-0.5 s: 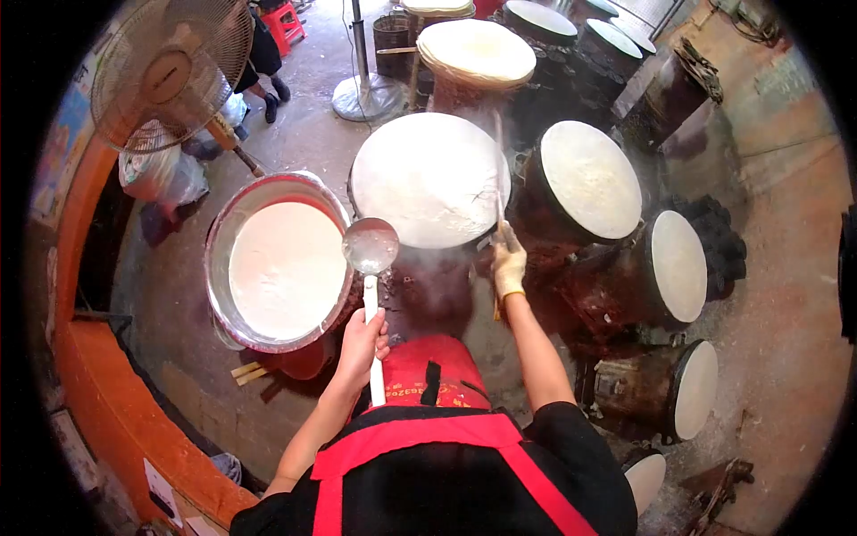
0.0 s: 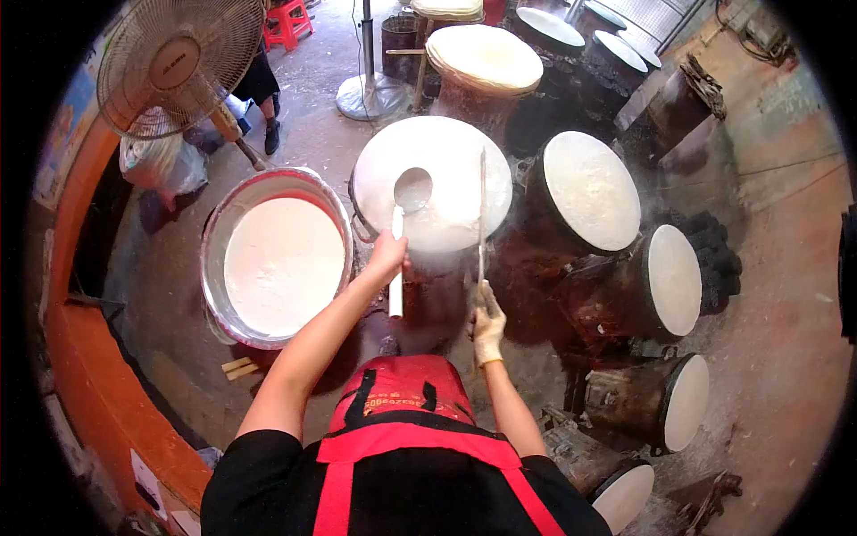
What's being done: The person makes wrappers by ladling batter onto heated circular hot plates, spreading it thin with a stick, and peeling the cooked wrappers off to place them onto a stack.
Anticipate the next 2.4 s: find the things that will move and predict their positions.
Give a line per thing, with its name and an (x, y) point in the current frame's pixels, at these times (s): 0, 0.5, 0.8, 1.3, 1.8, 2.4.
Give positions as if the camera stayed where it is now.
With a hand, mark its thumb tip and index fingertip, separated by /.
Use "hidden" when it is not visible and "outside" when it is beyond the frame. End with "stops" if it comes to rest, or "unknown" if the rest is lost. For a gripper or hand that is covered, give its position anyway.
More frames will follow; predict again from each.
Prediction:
metal ladle with white handle: (400, 222) (373, 230) (331, 255) (553, 355) (654, 421) (699, 448)
long flat spreading stick: (482, 239) (489, 252) (461, 247) (587, 355) (638, 466) (650, 494)
left hand: (407, 241)/(403, 241) (374, 244)/(377, 248) (334, 272)/(328, 276) (528, 364)/(527, 369) (647, 421)/(642, 427) (697, 446)/(692, 449)
right hand: (477, 298)/(483, 283) (481, 275)/(484, 266) (455, 303)/(462, 288) (552, 385)/(557, 383) (609, 492)/(625, 493) (627, 515)/(630, 515)

